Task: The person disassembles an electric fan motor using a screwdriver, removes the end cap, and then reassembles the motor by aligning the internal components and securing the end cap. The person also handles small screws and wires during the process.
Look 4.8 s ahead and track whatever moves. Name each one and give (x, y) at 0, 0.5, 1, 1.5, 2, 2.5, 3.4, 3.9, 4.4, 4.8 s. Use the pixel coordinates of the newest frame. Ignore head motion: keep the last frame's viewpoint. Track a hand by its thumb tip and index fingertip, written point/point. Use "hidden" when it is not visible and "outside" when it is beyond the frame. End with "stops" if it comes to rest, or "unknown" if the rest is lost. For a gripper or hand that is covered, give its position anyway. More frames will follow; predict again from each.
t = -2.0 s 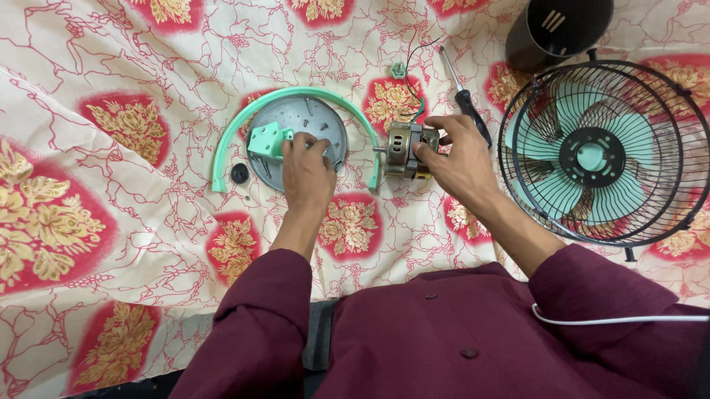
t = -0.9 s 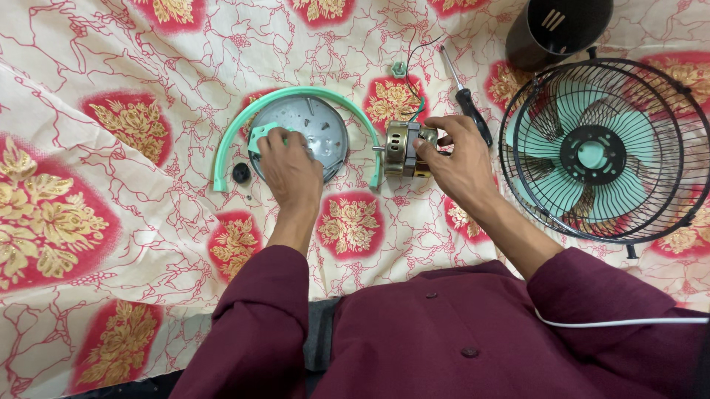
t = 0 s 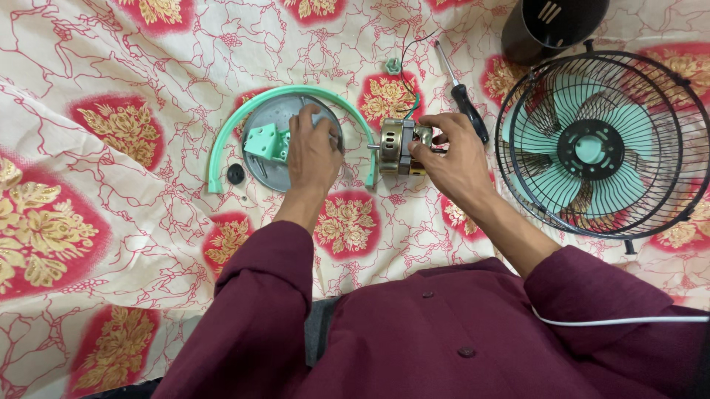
left hand: (331, 145)/(334, 136) (326, 148)/(329, 141) (386, 124)/(385, 120) (428, 145)/(427, 142) (401, 159)/(399, 156) (374, 175)/(367, 171) (388, 182)/(391, 173) (324, 164)/(322, 154) (333, 171)/(330, 161) (409, 188)/(411, 171)
right hand: (414, 147)/(424, 122) (414, 149)/(422, 124) (404, 159)/(403, 127) (428, 162)/(429, 147) (463, 154)/(469, 151) (437, 164)/(442, 160) (399, 164)/(400, 184) (418, 173)/(414, 189) (426, 172)/(422, 185) (422, 178)/(425, 176)

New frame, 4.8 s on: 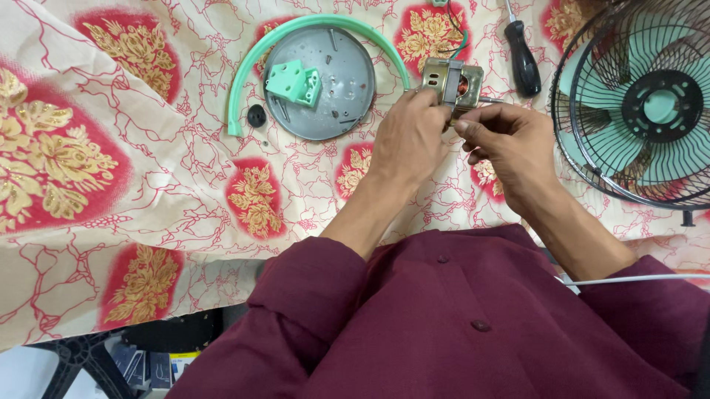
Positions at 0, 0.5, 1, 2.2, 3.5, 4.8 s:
left hand: (442, 135)/(446, 115) (428, 116)/(429, 97) (427, 106)/(414, 100) (421, 111)/(418, 99) (423, 110)/(422, 91) (420, 106)/(407, 101)
right hand: (459, 124)/(462, 122) (490, 118)/(490, 116) (482, 110)/(483, 111) (457, 121)/(459, 111) (452, 126)/(454, 114) (451, 128)/(452, 113)

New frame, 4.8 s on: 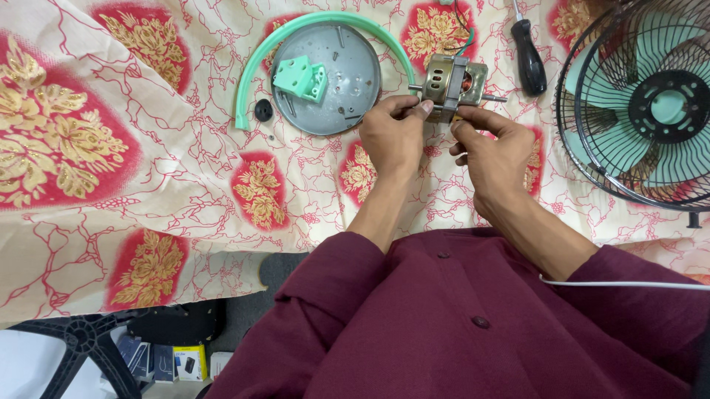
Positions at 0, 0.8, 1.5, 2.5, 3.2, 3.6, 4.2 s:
left hand: (427, 103)/(414, 98) (428, 112)/(416, 95) (424, 110)/(418, 99) (430, 120)/(421, 103) (436, 113)/(425, 104) stops

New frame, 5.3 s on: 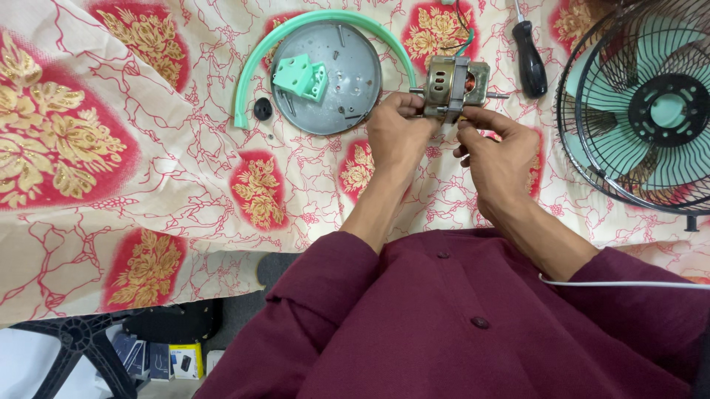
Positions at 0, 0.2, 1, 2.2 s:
left hand: (436, 116)/(422, 104) (433, 114)/(420, 106) (438, 101)/(422, 109) (434, 120)/(414, 84)
right hand: (461, 127)/(461, 111) (461, 127)/(461, 110) (461, 128)/(461, 112) (482, 121)/(504, 89)

